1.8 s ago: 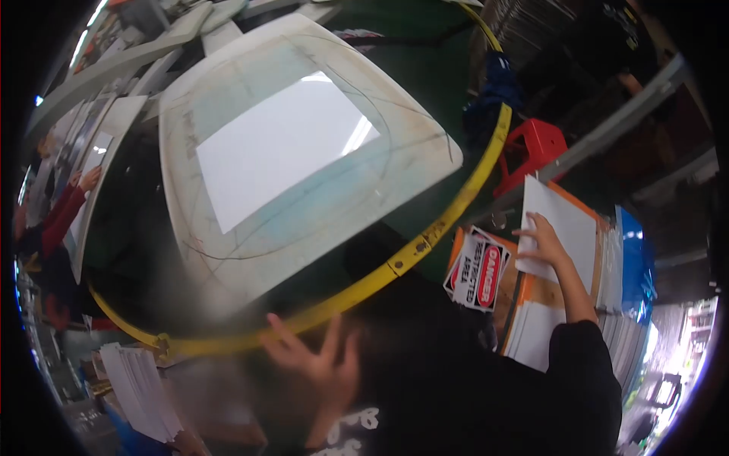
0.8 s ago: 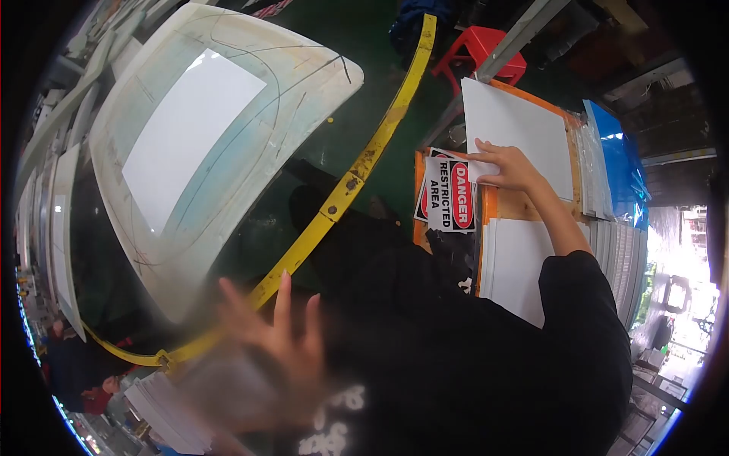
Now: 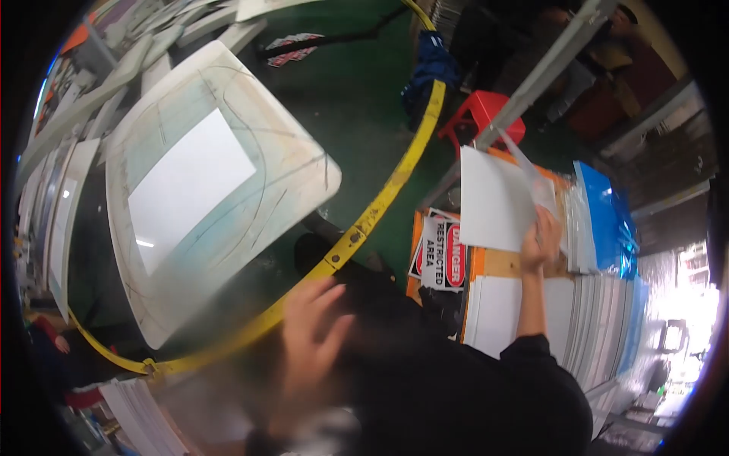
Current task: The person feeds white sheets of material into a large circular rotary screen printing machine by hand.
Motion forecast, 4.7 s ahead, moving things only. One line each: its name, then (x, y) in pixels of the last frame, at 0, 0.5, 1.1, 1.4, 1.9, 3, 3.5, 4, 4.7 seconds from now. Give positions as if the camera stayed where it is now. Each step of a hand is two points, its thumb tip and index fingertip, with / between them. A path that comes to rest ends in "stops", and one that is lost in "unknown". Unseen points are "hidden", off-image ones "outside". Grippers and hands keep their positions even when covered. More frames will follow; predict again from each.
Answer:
glossy white sheet: (533, 182) (374, 167) (301, 189) (221, 156) (199, 165) (203, 166) (215, 168) stops
left hand: (349, 324)/(340, 292) (362, 309)/(375, 277) (228, 289)/(221, 264) (183, 251)/(161, 227) (171, 240)/(154, 228) (174, 241)/(157, 230) (170, 250)/(161, 233) (240, 321)/(240, 305) (310, 308)/(312, 292)
right hand: (539, 221)/(539, 208) (381, 370)/(383, 319) (400, 178)/(419, 153) (305, 143)/(313, 96) (251, 137)/(260, 101) (254, 142)/(251, 117) (316, 173)/(297, 156) (476, 243)/(456, 228) (505, 246)/(499, 217)

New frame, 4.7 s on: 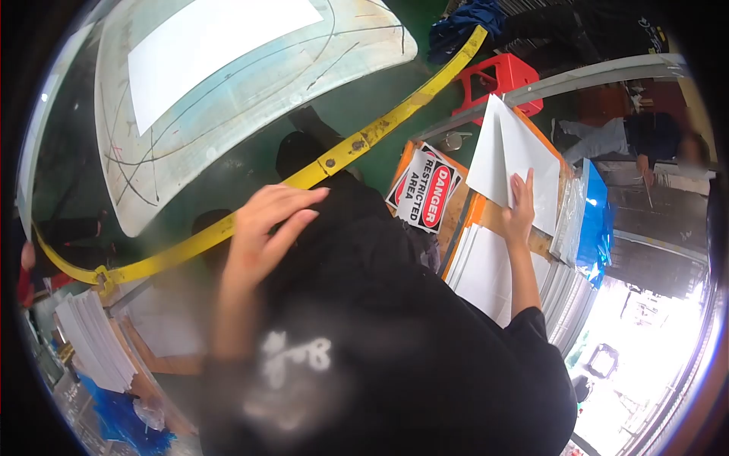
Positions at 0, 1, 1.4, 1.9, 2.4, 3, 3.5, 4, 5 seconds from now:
glossy white sheet: (524, 162) (534, 158) (442, 86) (311, 69) (206, 59) (194, 19) (195, 34) stops
left hand: (311, 213)/(318, 193) (445, 195)/(450, 186) (320, 153)/(315, 128) (210, 176)/(195, 159) (132, 160)/(116, 143) (142, 100)/(121, 87) (151, 109)/(127, 96) (153, 108)/(127, 97) (144, 116)/(123, 111)
right hand: (513, 205)/(518, 174) (432, 259)/(444, 223) (513, 189)/(546, 177) (466, 145)/(485, 126) (359, 40)/(387, 12) (269, 1)/outside (267, 14)/outside (267, 18)/outside (262, 25)/(276, 11)

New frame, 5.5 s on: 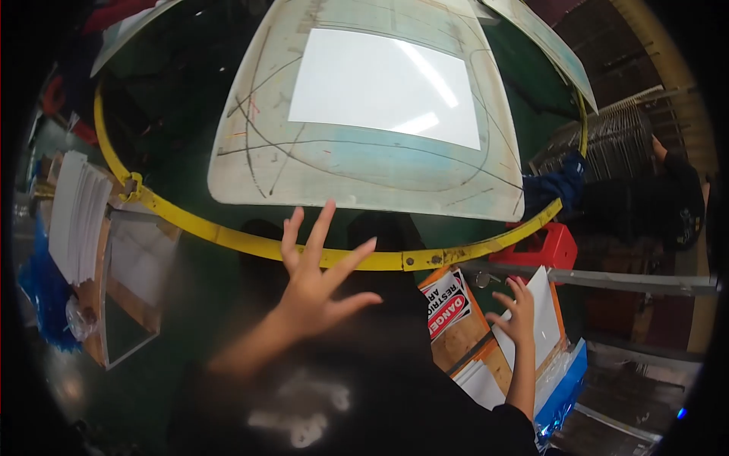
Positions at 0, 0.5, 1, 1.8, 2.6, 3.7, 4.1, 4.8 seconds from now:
glossy white sheet: (540, 319) (544, 328) (589, 368) (566, 294) (488, 213) (389, 73) (385, 80) (382, 82)
left hand: (376, 297)/(371, 248) (410, 321)/(420, 290) (444, 359)/(459, 342) (437, 314)/(434, 290) (402, 267)/(379, 222) (311, 99)/(299, 71) (309, 103)/(297, 76) (307, 102)/(297, 78)
right hand: (494, 314)/(499, 292) (501, 341)/(511, 319) (566, 379)/(578, 366) (535, 326)/(569, 316) (528, 281)/(543, 273) (464, 114)/(495, 106) (460, 115)/(491, 106) (453, 118)/(479, 111)

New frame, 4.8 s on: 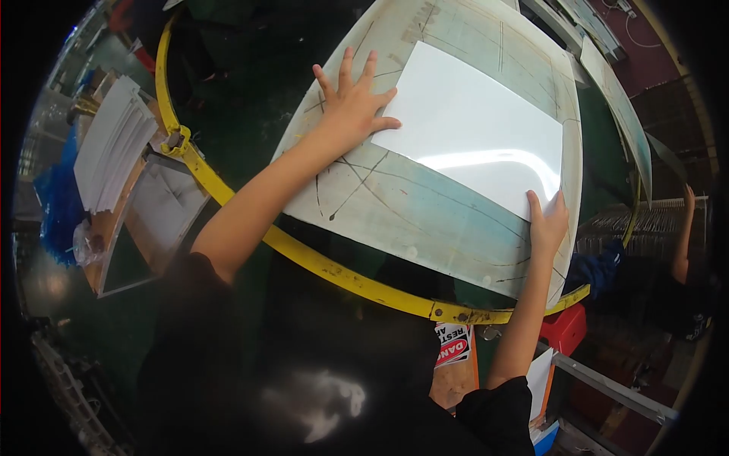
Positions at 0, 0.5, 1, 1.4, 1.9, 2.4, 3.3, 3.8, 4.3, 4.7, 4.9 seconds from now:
glossy white sheet: (476, 128) (474, 128) outside stops
glossy white sheet: (539, 382) (539, 382) (539, 382) (539, 382) (533, 412) (577, 444) (516, 340) (499, 278) (499, 135) (488, 129) (486, 128)
left hand: (397, 127)/(393, 94) (395, 126)/(393, 95) (318, 223)/(322, 182) (350, 314)/(364, 301) (387, 340)/(400, 339) outside/(526, 437) (422, 391)/(444, 341) (424, 306)/(426, 259) (414, 127)/(409, 88) (403, 124)/(401, 86) (401, 125)/(400, 86)
right hand: (532, 193)/(558, 192) (527, 195)/(544, 186) (495, 388)/(517, 364) (482, 406)/(501, 386) (508, 428)/(524, 425) outside (531, 424)/(551, 416) (551, 349)/(566, 343) (552, 207)/(583, 206) (540, 195)/(573, 193) (539, 193)/(573, 192)

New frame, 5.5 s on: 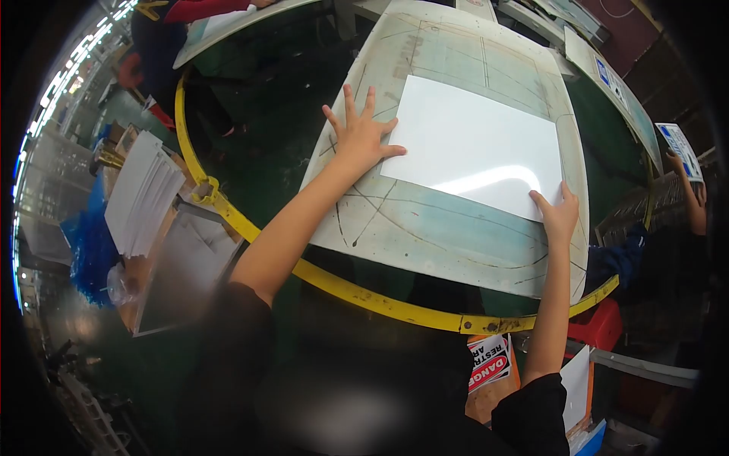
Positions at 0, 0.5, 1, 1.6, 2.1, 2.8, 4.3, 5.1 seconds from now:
glossy white sheet: (476, 145) (495, 155) stops
glossy white sheet: (575, 388) (575, 388) (575, 388) (573, 413) (622, 454) (570, 346) (506, 233) (482, 155)
left hand: (404, 155)/(395, 124) (399, 146)/(394, 99) (408, 355)/(434, 325) (442, 388)/(466, 375) (490, 440)/(511, 428) (470, 421)/(492, 372) (422, 268)/(421, 207) (402, 163)/(393, 123)
right hand: (533, 193)/(564, 184) (536, 223)/(543, 205) (522, 410)/(546, 388) (537, 419)/(554, 404) outside (464, 438)/(491, 418) (571, 295)/(589, 293) (543, 202)/(571, 206)

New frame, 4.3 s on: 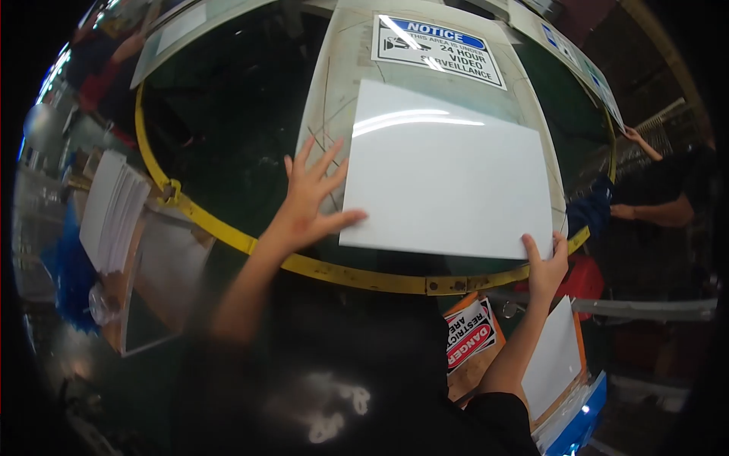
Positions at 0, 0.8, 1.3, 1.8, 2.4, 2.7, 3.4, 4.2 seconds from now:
glossy white sheet: (447, 180) (418, 118) (412, 116) (413, 114) stops
glossy white sheet: (554, 359) (554, 359) (554, 359) (554, 359) (554, 359) (554, 359) (554, 356) (559, 299)
left hand: (362, 218)/(353, 161) (341, 133)/(330, 101) (341, 133)/(328, 102) (340, 133)/(328, 101) (335, 130)/(336, 103) (373, 169)/(385, 137) (429, 329)/(449, 316) (504, 411)/(523, 354)
right hand: (529, 235)/(550, 232) (484, 150)/(515, 151) (479, 149)/(510, 151) (477, 152)/(510, 157) (483, 170)/(492, 159) (523, 303)/(544, 281) (523, 370)/(537, 353) (497, 406)/(503, 397)

